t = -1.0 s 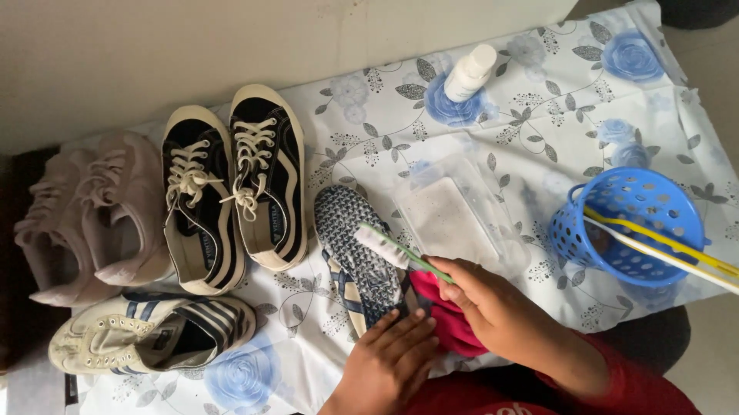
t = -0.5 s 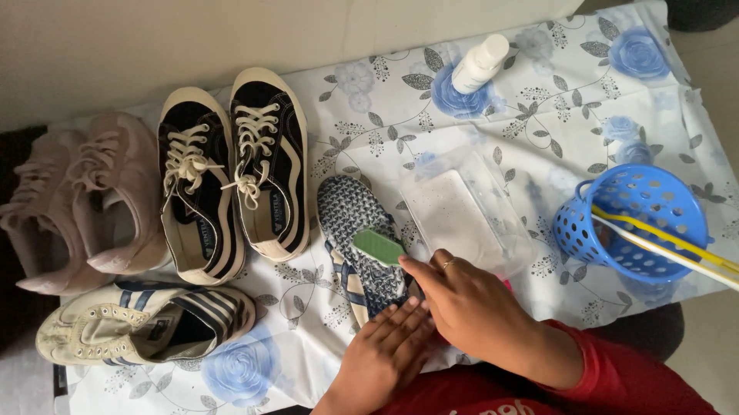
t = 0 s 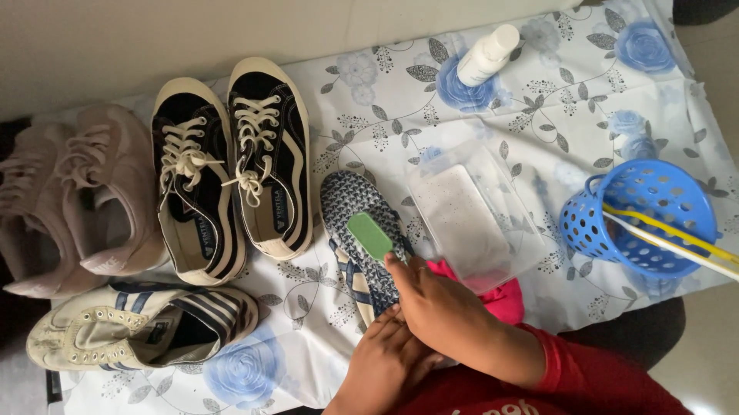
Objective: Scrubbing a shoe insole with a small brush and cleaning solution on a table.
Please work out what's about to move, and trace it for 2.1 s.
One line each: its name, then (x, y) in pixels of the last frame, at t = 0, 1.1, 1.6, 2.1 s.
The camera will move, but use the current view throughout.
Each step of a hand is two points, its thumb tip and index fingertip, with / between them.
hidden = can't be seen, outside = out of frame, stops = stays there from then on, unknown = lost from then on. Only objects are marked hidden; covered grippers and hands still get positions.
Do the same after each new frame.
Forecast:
small green scrubbing brush: (376, 244) (386, 234) (372, 213) (355, 193)
left hand: (446, 356)/(429, 334) (431, 346)/(435, 319) stops
right hand: (409, 291)/(391, 258) (413, 272)/(400, 246) (392, 244)/(382, 221) (372, 212)/(370, 208)

